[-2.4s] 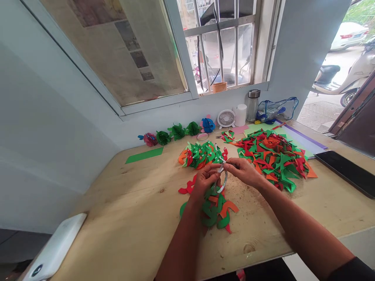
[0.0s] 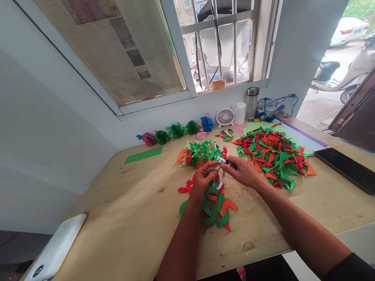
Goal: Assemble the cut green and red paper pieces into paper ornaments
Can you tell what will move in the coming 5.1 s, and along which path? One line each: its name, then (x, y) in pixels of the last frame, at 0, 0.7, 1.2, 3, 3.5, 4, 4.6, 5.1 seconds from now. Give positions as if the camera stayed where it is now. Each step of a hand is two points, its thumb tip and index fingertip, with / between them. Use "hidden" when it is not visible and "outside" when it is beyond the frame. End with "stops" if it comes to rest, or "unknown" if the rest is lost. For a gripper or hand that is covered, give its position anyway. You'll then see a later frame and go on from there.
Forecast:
white tape roll: (219, 178) (219, 178) (220, 178) (235, 160) (234, 167) stops
small black thread snips: (227, 162) (226, 163) (227, 163) (242, 147) (238, 150) (224, 162) (222, 166) (222, 168)
left hand: (220, 172)/(219, 164) (220, 172)/(221, 164) (221, 173)/(221, 164) (244, 165)/(238, 153) (233, 165)/(234, 161) (218, 169)/(217, 163) (217, 171)/(217, 164) (217, 171)/(218, 167)
right hand: (221, 166)/(230, 171) (221, 167)/(228, 172) (221, 166)/(229, 171) (238, 149)/(243, 149) (234, 153)/(241, 154) (221, 166)/(229, 165) (219, 170)/(227, 170) (219, 171)/(227, 169)

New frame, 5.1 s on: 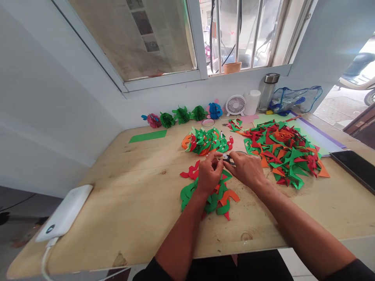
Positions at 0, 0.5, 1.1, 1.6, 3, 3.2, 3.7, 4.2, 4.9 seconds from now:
left hand: (222, 161)/(223, 157) (222, 159)/(221, 159) (218, 154)/(215, 154) (217, 155)/(212, 153) (219, 158)/(214, 149) (219, 159)/(215, 149) (217, 156)/(210, 147) (218, 155)/(214, 152) (219, 154)/(223, 158)
right hand: (224, 162)/(232, 160) (223, 162)/(232, 163) (225, 160)/(234, 160) (226, 159)/(235, 159) (223, 164)/(231, 163) (225, 165)/(230, 163) (226, 160)/(233, 160) (229, 155)/(230, 161) (225, 159)/(226, 163)

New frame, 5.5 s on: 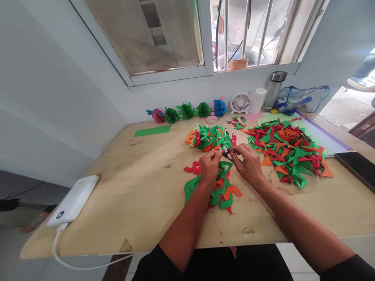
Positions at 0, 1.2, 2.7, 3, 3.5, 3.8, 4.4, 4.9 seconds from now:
small black thread snips: (227, 155) (228, 154) (239, 155) (234, 155) stops
green paper cutout: (226, 168) (226, 168) (226, 168) (226, 168) (224, 166) (226, 167) (233, 171) (238, 170)
left hand: (222, 150)/(225, 155) (224, 151)/(226, 156) (220, 153)/(217, 145) (215, 152)/(213, 143) (216, 153)/(213, 144) (218, 155)/(216, 144) (228, 155)/(224, 145) (240, 160)/(246, 169)
right hand: (232, 153)/(230, 154) (232, 153)/(233, 157) (248, 147)/(248, 149) (238, 145)/(240, 149) (231, 145)/(234, 150) (233, 143)/(236, 146) (242, 139)/(245, 143) (247, 137)/(249, 140)

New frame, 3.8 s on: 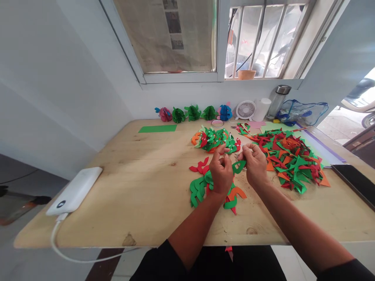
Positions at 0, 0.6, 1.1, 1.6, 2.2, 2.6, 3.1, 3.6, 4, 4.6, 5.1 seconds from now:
green paper cutout: (238, 166) (244, 171) (248, 170) (246, 165) (234, 157) (238, 158) (240, 158) (234, 155) (233, 155) stops
left hand: (227, 156)/(226, 146) (236, 157)/(232, 148) (248, 163)/(253, 172) (246, 162)/(245, 169) (234, 154)/(234, 158) (237, 156)/(239, 160) (242, 157)/(239, 152) (235, 156)/(232, 148) (234, 155)/(235, 152) (227, 153)/(228, 151) (228, 154)/(229, 151)
right hand: (243, 146)/(244, 150) (251, 143)/(253, 147) (256, 141)/(257, 145) (257, 141)/(258, 145) (248, 145)/(249, 147) (244, 149)/(246, 143) (243, 151)/(246, 142) (236, 156)/(238, 145) (235, 156)/(237, 145) (235, 154)/(234, 155) (234, 155)/(235, 158)

